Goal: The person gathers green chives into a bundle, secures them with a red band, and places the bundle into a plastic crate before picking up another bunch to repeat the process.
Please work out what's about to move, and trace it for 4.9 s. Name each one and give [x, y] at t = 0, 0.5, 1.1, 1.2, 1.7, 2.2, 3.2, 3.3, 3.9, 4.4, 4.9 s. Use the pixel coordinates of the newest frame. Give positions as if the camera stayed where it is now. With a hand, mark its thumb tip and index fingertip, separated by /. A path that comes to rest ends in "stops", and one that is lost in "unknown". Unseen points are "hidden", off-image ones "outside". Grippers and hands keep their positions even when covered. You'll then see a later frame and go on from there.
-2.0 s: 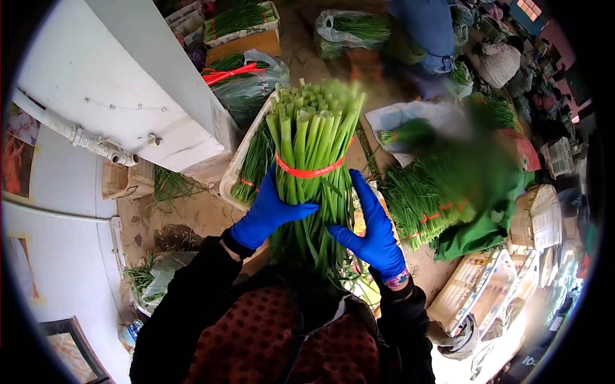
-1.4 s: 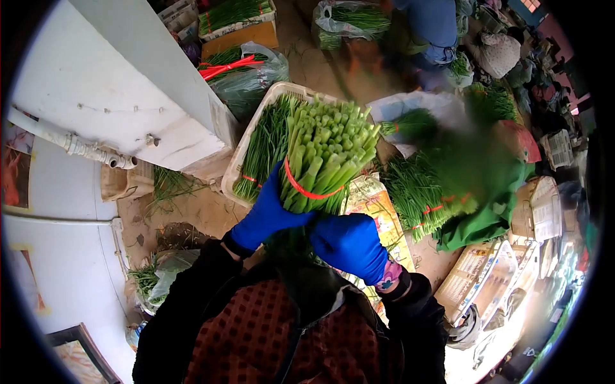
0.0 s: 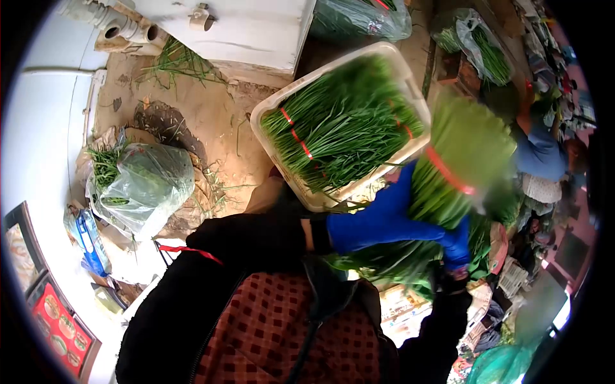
chive bundle with red band: [432, 204] [365, 156] [335, 157] [336, 156] [334, 160] [332, 164] [373, 152] stops
left hand: [440, 234]/[430, 153] [368, 167]/[372, 161] [327, 166]/[334, 163] [335, 172]/[339, 171] unknown
right hand: [429, 230]/[445, 188] [381, 163]/[363, 147] [339, 161]/[332, 143] [339, 159]/[334, 141] [334, 152]/[329, 137] [320, 140]/[323, 140] [386, 161]/[399, 155] [385, 154]/[399, 151] [393, 143]/[401, 134] [381, 125]/[384, 124] [383, 127]/[383, 128]

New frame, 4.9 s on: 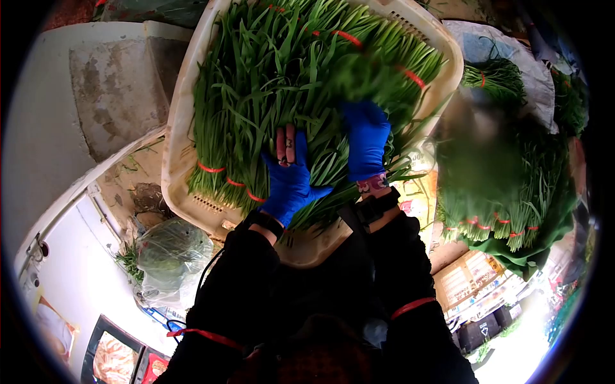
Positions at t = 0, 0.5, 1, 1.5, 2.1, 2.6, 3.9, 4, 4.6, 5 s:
left hand: [326, 185]/[297, 128] [335, 195]/[304, 138] [330, 205]/[292, 165] [330, 185]/[296, 148] [328, 176]/[313, 152] [331, 179]/[312, 151] [208, 87]/[201, 75] [214, 86]/[204, 74] [195, 87]/[204, 97] [209, 89]/[213, 94]
right hand: [343, 103]/[346, 106] [405, 234]/[401, 224] [351, 157]/[359, 147] [347, 158]/[365, 160] [270, 156]/[273, 139] [279, 134]/[284, 134] [279, 137]/[261, 116] [278, 137]/[260, 116] [278, 138]/[255, 116] [213, 101]/[194, 88]

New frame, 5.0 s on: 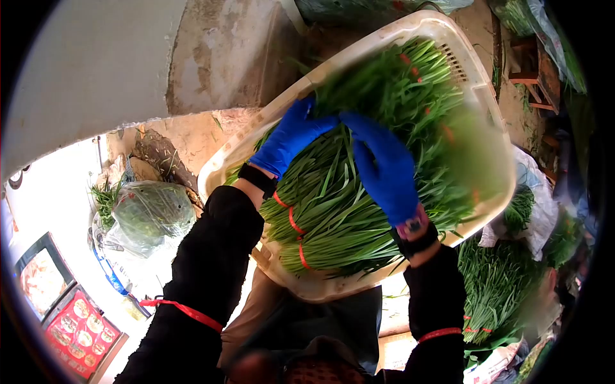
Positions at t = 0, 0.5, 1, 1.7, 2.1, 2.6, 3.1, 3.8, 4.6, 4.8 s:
left hand: [330, 110]/[327, 115] [331, 106]/[331, 97] [335, 111]/[337, 104] [330, 113]/[333, 106] [348, 129]/[344, 97] [338, 123]/[325, 89] [379, 264]/[396, 259] [378, 278]/[411, 258] [279, 369]/[290, 352] outside/[320, 370]
right hand: [357, 142]/[352, 118] [364, 115]/[364, 102] [356, 106]/[354, 99] [350, 108]/[353, 106] [352, 111]/[354, 110] [490, 214]/[486, 204] [425, 257]/[455, 242] [444, 266]/[461, 248] [340, 372]/[339, 367] [347, 368]/[348, 364]

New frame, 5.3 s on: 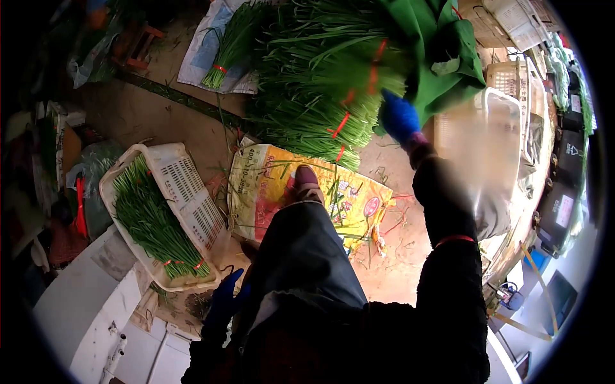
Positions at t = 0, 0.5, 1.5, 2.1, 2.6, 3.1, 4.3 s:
chive bundle with red band: [344, 72] [343, 58] [163, 292] [214, 369] outside outside [229, 352]
left hand: [248, 286]/[239, 268] [271, 271]/[260, 259] [134, 322]/[164, 306] outside outside outside outside/[248, 376]
right hand: [383, 114]/[385, 87] [374, 77]/[362, 54] [205, 370]/[204, 343] outside outside outside outside/[357, 377]

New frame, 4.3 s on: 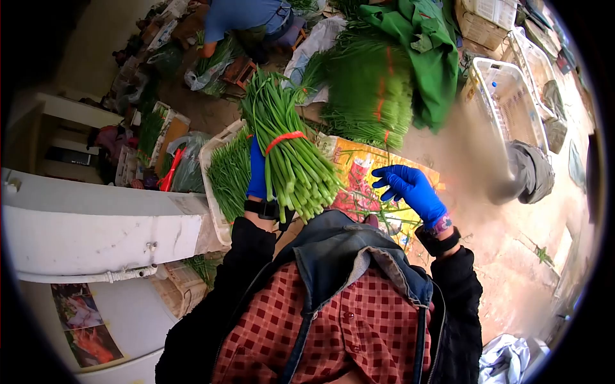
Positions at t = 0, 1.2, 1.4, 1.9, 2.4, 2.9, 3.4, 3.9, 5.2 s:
chive bundle with red band: [279, 130] [333, 142] [334, 138] [331, 147] [330, 147] [337, 151] [330, 156] stops
left hand: [259, 130]/[284, 123] [290, 161]/[297, 147] [306, 165]/[306, 143] [300, 168]/[298, 149] [307, 179]/[307, 150] [312, 189]/[313, 158] [303, 179]/[306, 160] [308, 178]/[306, 157] [315, 178]/[310, 157]
right hand: [388, 175]/[378, 171] [363, 170]/[360, 155] [354, 177]/[349, 155] [359, 168]/[358, 152] [358, 169]/[355, 153] [354, 170]/[382, 136] [367, 166]/[369, 156] [412, 159]/[433, 126] [364, 145]/[364, 129]

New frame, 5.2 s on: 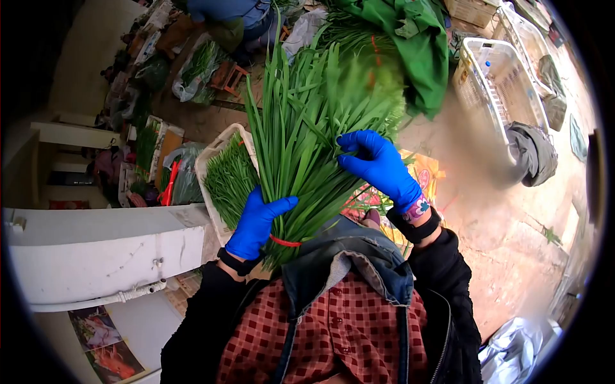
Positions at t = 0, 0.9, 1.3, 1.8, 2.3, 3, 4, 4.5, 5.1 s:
chive bundle with red band: [307, 168] [307, 167] [317, 165] [328, 170] [318, 175] [275, 165] [275, 180] [281, 175] [271, 183]
left hand: [294, 198]/[289, 174] [277, 195]/[284, 174] [306, 206]/[298, 179] [310, 221]/[300, 186] [250, 218]/[256, 180] [228, 195]/[238, 173] [247, 213]/[252, 192] [256, 212]/[262, 193] [251, 210]/[257, 196]
right hand: [342, 158]/[341, 140] [370, 203]/[375, 196] [316, 184]/[319, 172] [346, 178]/[328, 176] [353, 176]/[333, 173] [397, 168]/[385, 166] [313, 222]/[303, 197] [286, 224]/[276, 202] [305, 196]/[295, 187]

